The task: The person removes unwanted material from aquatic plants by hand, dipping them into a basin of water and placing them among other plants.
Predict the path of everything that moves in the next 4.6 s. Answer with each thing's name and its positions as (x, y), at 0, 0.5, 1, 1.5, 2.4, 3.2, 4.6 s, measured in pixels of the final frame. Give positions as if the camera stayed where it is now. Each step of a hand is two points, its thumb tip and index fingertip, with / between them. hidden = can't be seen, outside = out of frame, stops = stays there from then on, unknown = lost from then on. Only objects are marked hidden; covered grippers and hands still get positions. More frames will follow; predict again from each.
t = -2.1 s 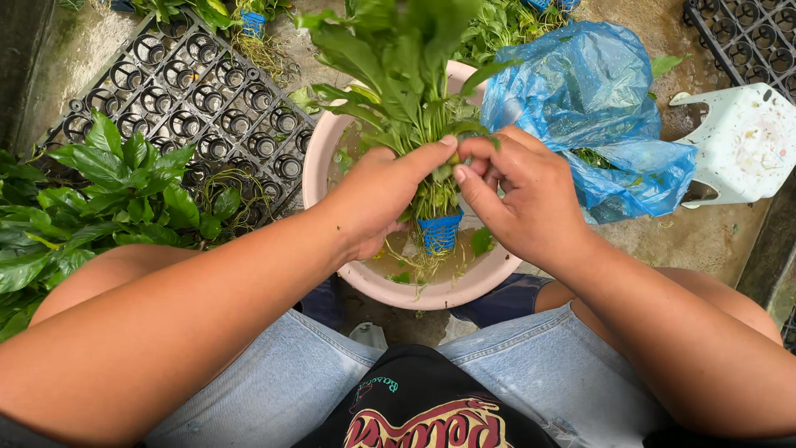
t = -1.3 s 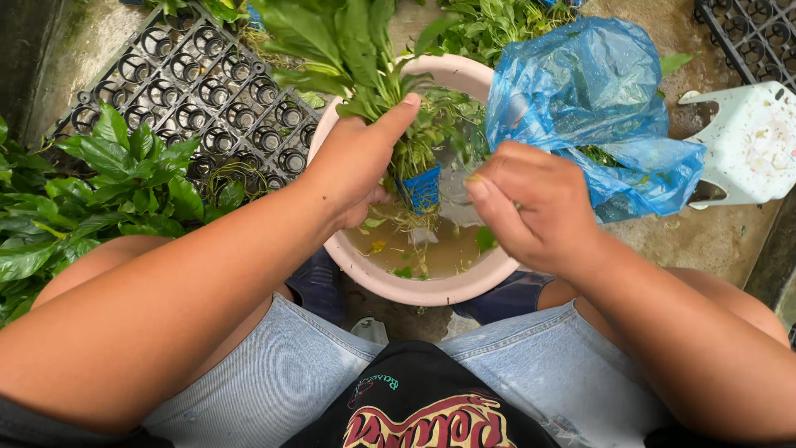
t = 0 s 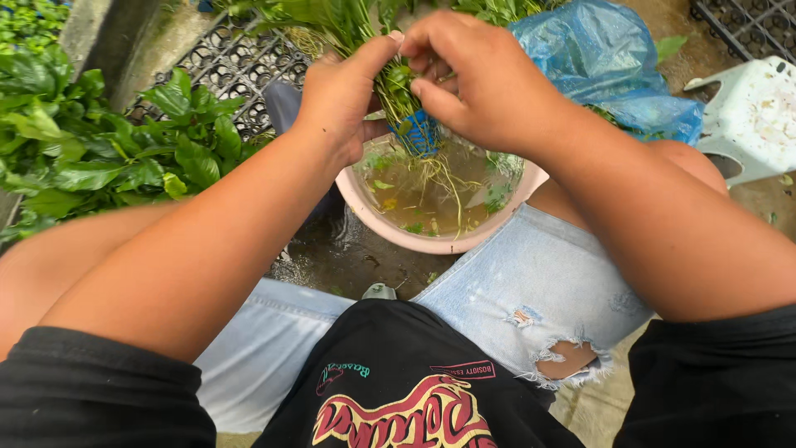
leafy aquatic plant in blue net pot: (383, 62) (450, 67) (454, 73) (473, 71) (472, 71) (482, 70) (474, 66)
left hand: (400, 39)/(378, 51) (474, 50)/(468, 67) (471, 64)/(446, 95) (484, 68)/(454, 95) (478, 67)/(455, 92) (488, 63)/(466, 87) (477, 45)/(459, 70)
right hand: (422, 83)/(416, 68) (485, 122)/(491, 118) (517, 123)/(502, 115) (495, 113)/(492, 110) (493, 112)/(484, 88) (497, 96)/(494, 91) (509, 100)/(502, 91)

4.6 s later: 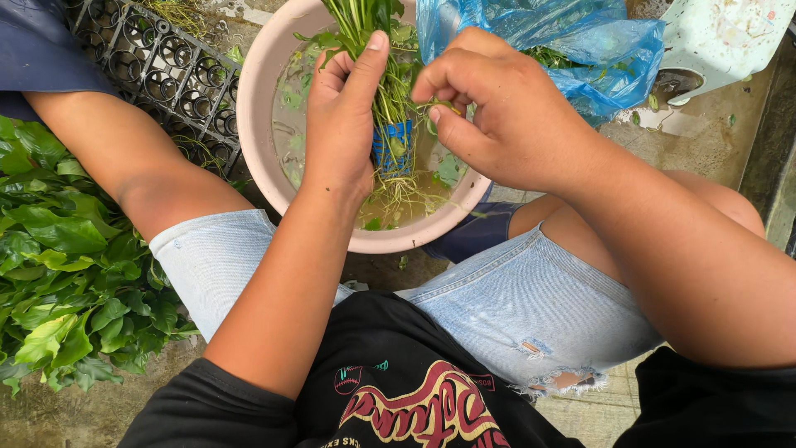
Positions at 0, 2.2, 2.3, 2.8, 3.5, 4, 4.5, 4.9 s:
leafy aquatic plant in blue net pot: (383, 68) outside outside outside outside outside outside outside
left hand: (379, 41)/(364, 76) outside outside outside outside outside outside outside

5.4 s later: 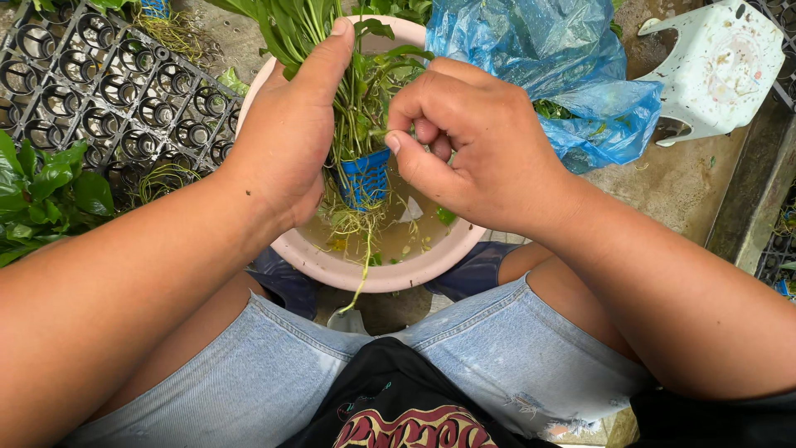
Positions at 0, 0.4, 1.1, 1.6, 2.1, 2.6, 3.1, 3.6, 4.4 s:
leafy aquatic plant in blue net pot: (346, 93) (351, 101) (353, 103) (356, 101) (332, 85) (340, 91) (350, 104) (358, 109) (351, 101)
left hand: (343, 30)/(368, 25) (356, 48)/(368, 44) (349, 39)/(376, 38) (356, 48)/(371, 45) (321, 27)/(349, 32) (334, 32)/(354, 55) (347, 43)/(364, 70) (354, 36)/(394, 52) (350, 16)/(368, 55)
right hand: (394, 138)/(397, 137) (377, 153)/(384, 137) (382, 139)/(378, 126) (413, 114)/(394, 99) (429, 118)/(419, 128) (411, 143)/(411, 133) (410, 160)/(402, 148) (394, 121)/(383, 103) (380, 131)/(387, 136)

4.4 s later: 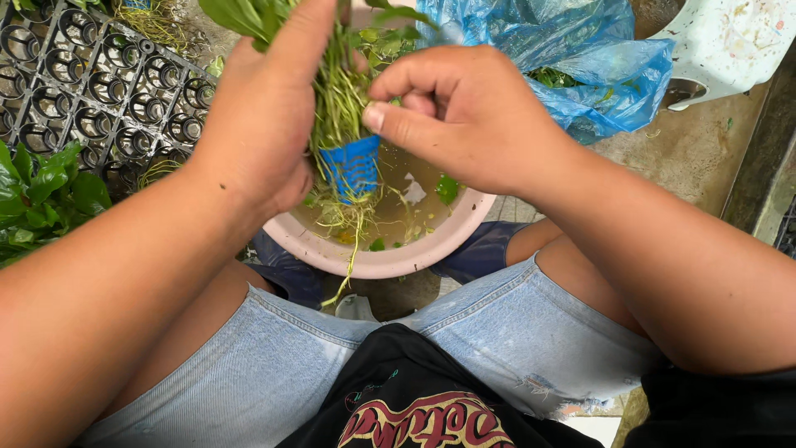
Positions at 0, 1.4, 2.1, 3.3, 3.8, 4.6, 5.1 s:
leafy aquatic plant in blue net pot: (336, 85) (347, 103) (342, 99) (334, 88) (354, 90) (269, 62) (387, 56)
left hand: outside/(350, 32) (337, 19)/(380, 71) (331, 20)/(369, 69) (333, 5)/(378, 44) (391, 103)/(365, 37) (292, 30)/(256, 14) (347, 30)/outside
right hand: (370, 114)/(377, 120) (375, 133)/(376, 118) (388, 150)/(388, 134) (378, 105)/(389, 123) (384, 140)/(420, 145) (425, 164)/(457, 171) (377, 116)/(392, 94)

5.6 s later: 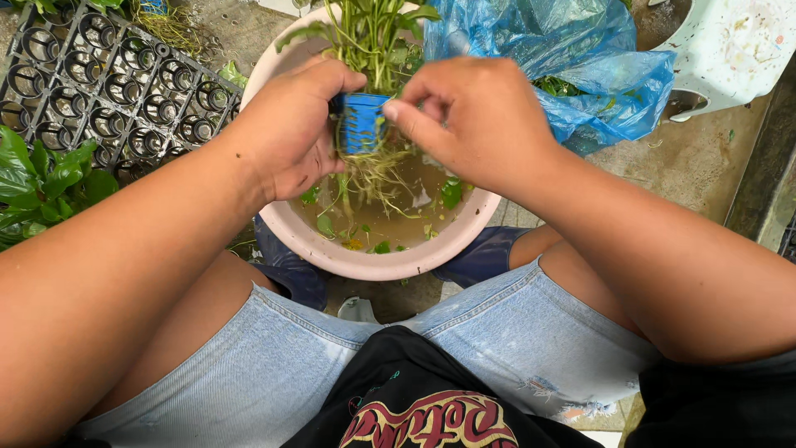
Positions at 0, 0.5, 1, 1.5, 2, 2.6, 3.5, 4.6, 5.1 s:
leafy aquatic plant in blue net pot: (367, 60) (382, 81) (365, 66) (387, 81) (333, 54) (375, 87) (340, 76) (327, 60) (361, 77)
left hand: (364, 80)/(361, 81) (389, 113)/(380, 108) (353, 66)/(359, 72) (381, 95)/(367, 93) (335, 48)/(350, 48) (377, 89)/(362, 90) (327, 64)/(325, 71) (336, 65)/(327, 72) (370, 85)/(380, 79)
right hand: (391, 110)/(406, 116) (416, 84)/(403, 61) (402, 108)/(399, 114) (403, 106)/(398, 103) (476, 138)/(440, 127) (402, 108)/(394, 90) (440, 100)/(418, 111) (408, 136)/(402, 143) (402, 95)/(410, 79)

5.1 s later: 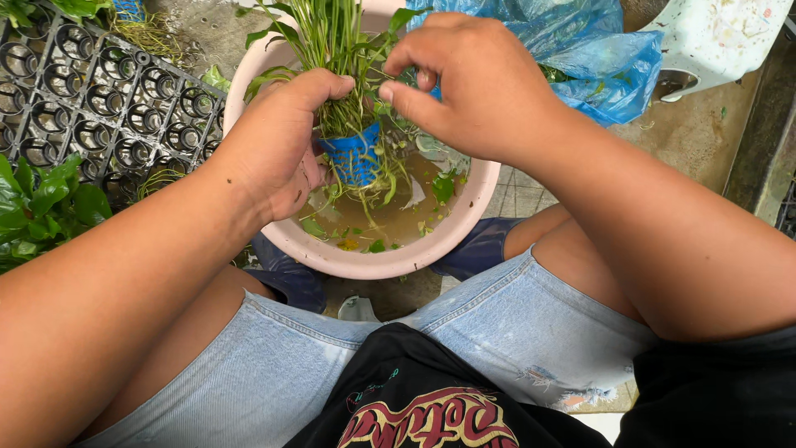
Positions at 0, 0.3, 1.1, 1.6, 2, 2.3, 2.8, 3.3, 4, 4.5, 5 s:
leafy aquatic plant in blue net pot: (341, 77) (329, 79) (263, 64) (350, 96) (320, 89) (299, 81) (309, 85) (324, 90) (309, 84) (332, 100) (321, 92)
left hand: (351, 84)/(361, 77) (345, 83)/(352, 76) (261, 46)/(255, 51) (352, 83)/(377, 74) (317, 49)/(339, 76) (313, 43)/(313, 70) (319, 24)/(323, 68) (334, 32)/(356, 55) (338, 34)/(346, 50) (331, 26)/(380, 77) (333, 29)/(356, 46)
right hand: (385, 92)/(391, 76) (407, 102)/(419, 90) (417, 143)/(422, 116) (372, 113)/(367, 86) (384, 165)/(382, 169) (368, 179)/(381, 151) (354, 139)/(362, 129) (403, 77)/(444, 66) (445, 111)/(400, 84) (381, 126)/(391, 126) (374, 80)/(375, 71)

